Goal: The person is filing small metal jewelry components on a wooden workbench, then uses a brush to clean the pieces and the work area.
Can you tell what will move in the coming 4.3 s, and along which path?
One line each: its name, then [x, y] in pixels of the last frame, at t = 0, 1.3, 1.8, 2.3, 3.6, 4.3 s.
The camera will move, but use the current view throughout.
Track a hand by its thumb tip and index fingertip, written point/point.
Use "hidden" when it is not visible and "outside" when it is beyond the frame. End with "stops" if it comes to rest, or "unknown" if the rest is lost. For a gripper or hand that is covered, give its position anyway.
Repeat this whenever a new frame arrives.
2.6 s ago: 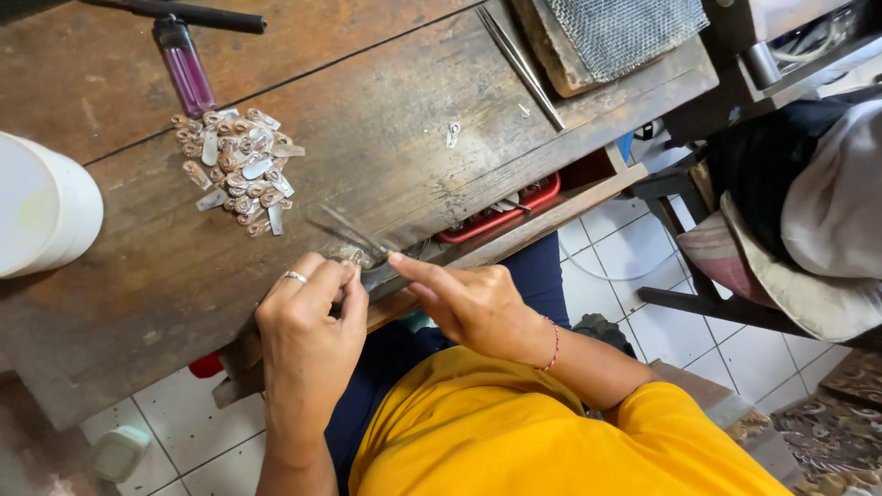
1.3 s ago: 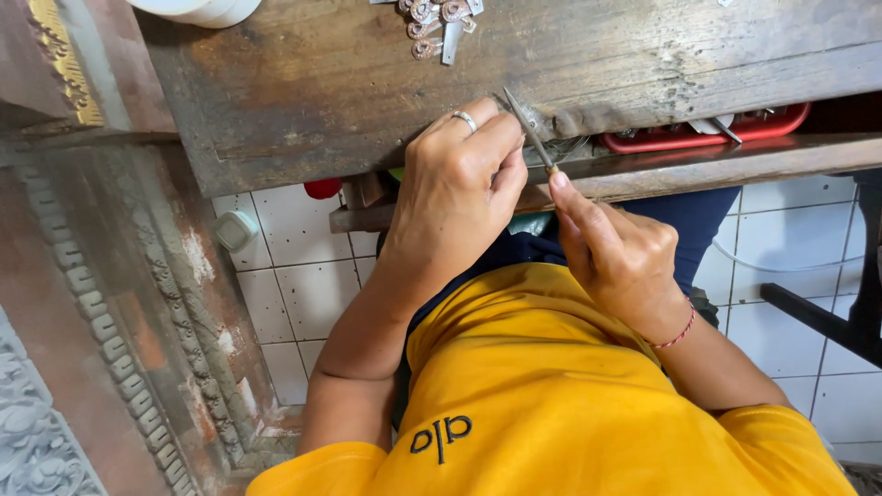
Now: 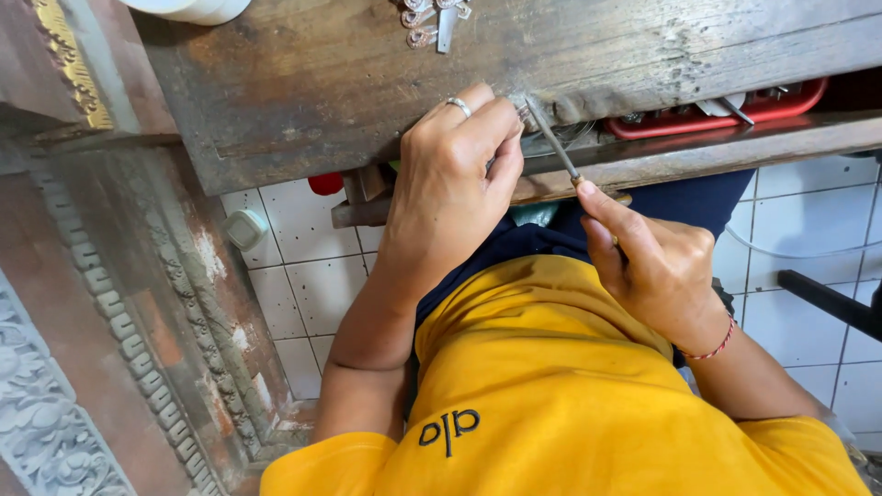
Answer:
needle file with wooden handle: [573, 174] [572, 174] [548, 126] [562, 179] [574, 175] [565, 177]
right hand: [598, 220]/[587, 192] [596, 221]/[584, 192] [569, 180]/[560, 140] [584, 221]/[577, 194] [599, 217]/[587, 191] [589, 217]/[573, 193]

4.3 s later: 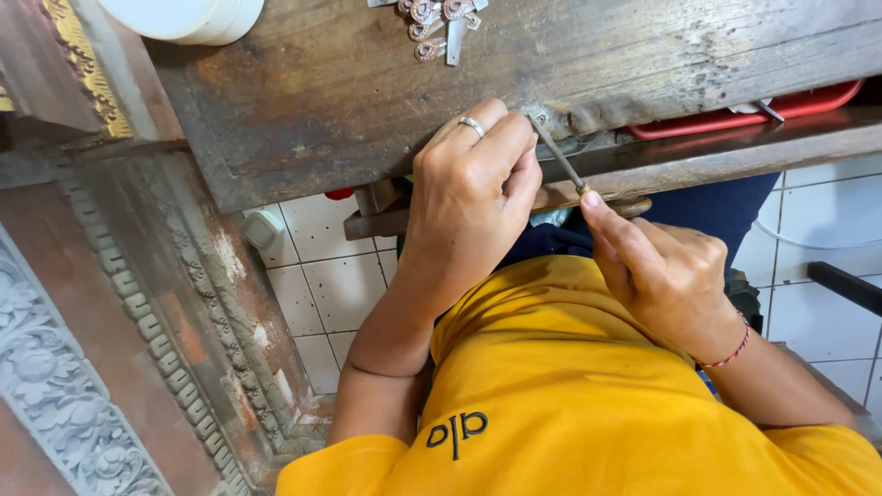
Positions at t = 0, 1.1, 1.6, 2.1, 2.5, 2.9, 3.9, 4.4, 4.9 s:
needle file with wooden handle: [579, 185] [566, 160] [567, 130] [587, 182] [581, 178] [568, 161] outside outside [653, 197]
small metal jewelry piece: hidden hidden hidden hidden hidden hidden outside outside [612, 218]
left hand: [505, 143]/[501, 177] [511, 138]/[503, 173] [511, 140]/[505, 177] [508, 142]/[504, 176] [510, 137]/[504, 174] [506, 141]/[505, 173] [454, 21]/outside [527, 184]/[503, 199] [609, 229]/[611, 202]
right hand: [604, 225]/[588, 201] [594, 194]/[577, 173] [598, 182]/[578, 146] [621, 219]/[598, 196] [612, 207]/[591, 189] [601, 195]/[577, 173] outside outside [604, 230]/[614, 217]

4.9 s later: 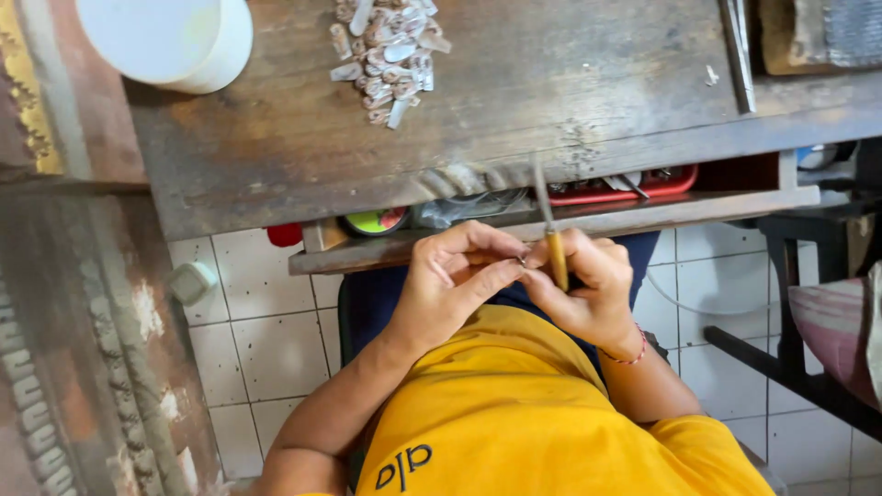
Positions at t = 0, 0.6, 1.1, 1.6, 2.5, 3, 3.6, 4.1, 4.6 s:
needle file with wooden handle: [554, 245] [524, 211] [496, 204] [493, 215] [508, 229] [482, 200] [494, 189] [507, 228] [492, 216]
small metal jewelry piece: [524, 260] [474, 202] [462, 181] [457, 185] [461, 185] [464, 186] [467, 186] [471, 175] [473, 177]
left hand: [522, 268]/[523, 247] [473, 213]/[473, 202] [461, 190]/[453, 179] [466, 190]/[457, 190] [456, 190]/[458, 190] [450, 192]/[452, 216] [453, 197]/[449, 220] [457, 189]/[449, 216] [459, 186]/[459, 212]
right hand: [520, 271]/[526, 261] [524, 244]/[536, 193] [508, 242]/[495, 213] [509, 253]/[495, 225] [530, 266]/[517, 241] [507, 238]/[490, 210] [516, 234]/[505, 199] [525, 266]/[518, 237] [527, 258]/[500, 227]

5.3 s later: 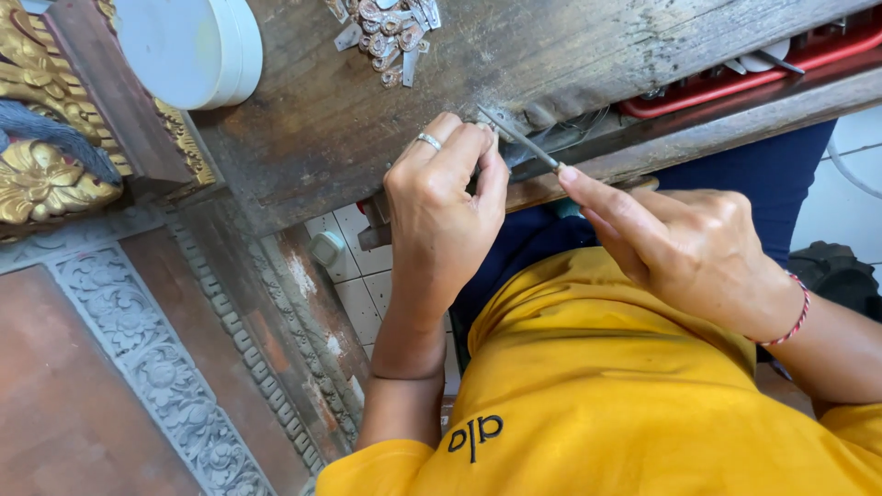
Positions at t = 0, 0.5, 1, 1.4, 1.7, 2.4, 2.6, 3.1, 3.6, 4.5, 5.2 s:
needle file with wooden handle: [555, 165] [523, 148] [523, 141] [571, 181] [530, 143] [563, 177] [528, 136] [568, 179] [559, 175] [571, 170] [535, 137]
small metal jewelry piece: [489, 128] [483, 125] [476, 125] [478, 124] [476, 126] [471, 121] [476, 127] [477, 124] [477, 123] [469, 128] [473, 130]
left hand: [482, 135]/[479, 172] [476, 129]/[477, 164] [468, 131]/[470, 170] [469, 131]/[471, 167] [466, 136]/[471, 168] [463, 137]/[459, 178] [466, 142]/[462, 180] [466, 142]/[462, 180] [464, 142]/[462, 178] [463, 140]/[467, 177] [464, 140]/[459, 182]
right hand: [596, 209]/[570, 174] [576, 194]/[533, 159] [564, 188]/[531, 152] [607, 220]/[579, 187] [566, 181]/[537, 152] [596, 213]/[571, 184] [568, 183]/[539, 148] [597, 211]/[576, 185] [586, 207]/[566, 184] [602, 194]/[578, 179] [574, 180]/[543, 146]

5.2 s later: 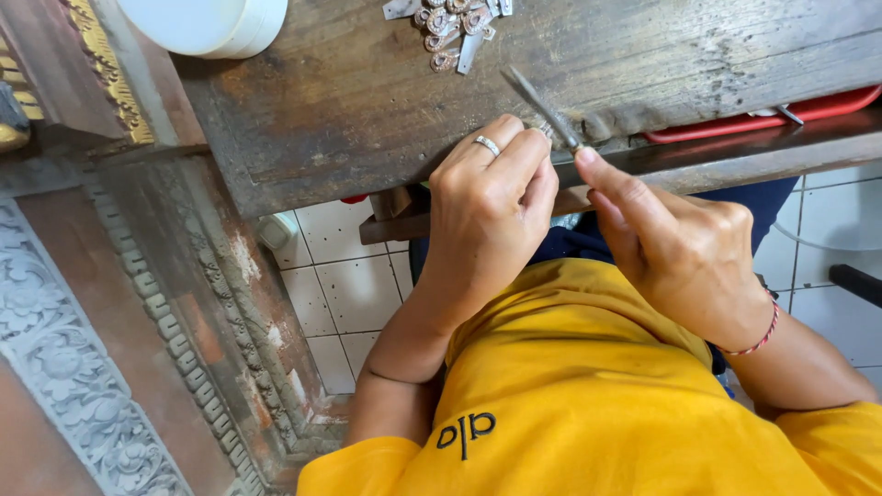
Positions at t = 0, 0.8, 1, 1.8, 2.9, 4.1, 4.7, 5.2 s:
needle file with wooden handle: [576, 146] [615, 191] [604, 190] [588, 138] [589, 137] [575, 165] [602, 171] [645, 131]
left hand: [528, 141]/[520, 185] [539, 140]/[528, 177] [530, 143]/[528, 180] [526, 148]/[524, 187] [525, 143]/[524, 185] [529, 145]/[531, 186] [531, 147]/[533, 184] [541, 141]/[539, 168]
right hand: [609, 195]/[586, 157] [645, 228]/[625, 204] [632, 226]/[615, 201] [614, 195]/[602, 151] [618, 187]/[602, 148] [605, 207]/[588, 175] [628, 220]/[619, 184] [667, 185]/[664, 140]

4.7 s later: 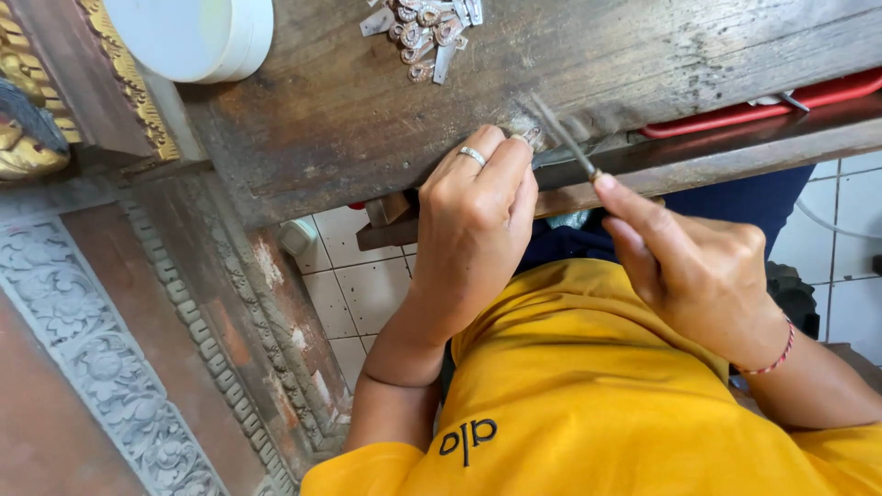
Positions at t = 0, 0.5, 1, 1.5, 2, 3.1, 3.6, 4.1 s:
needle file with wooden handle: [593, 172] [631, 131] outside outside outside outside stops
small metal jewelry piece: [528, 136] [528, 135] [490, 73] [497, 66] [485, 55] stops
wooden workbench drawer: [641, 175] [641, 175] [641, 175] [641, 175] [641, 175] [621, 181] [650, 251] [601, 258]
red-handled brush with yellow tip: hidden hidden hidden hidden hidden hidden [730, 149] [693, 169]
left hand: [507, 154]/[507, 192] [514, 149]/[512, 176] [453, 92]/[449, 113] [466, 91]/[437, 90] [325, 11]/outside [383, 69]/[388, 44] unknown
right hand: [617, 221]/[604, 186] [652, 185]/[645, 141] outside outside outside [579, 195]/[646, 185] [604, 270]/[655, 276] [779, 149]/[705, 136]

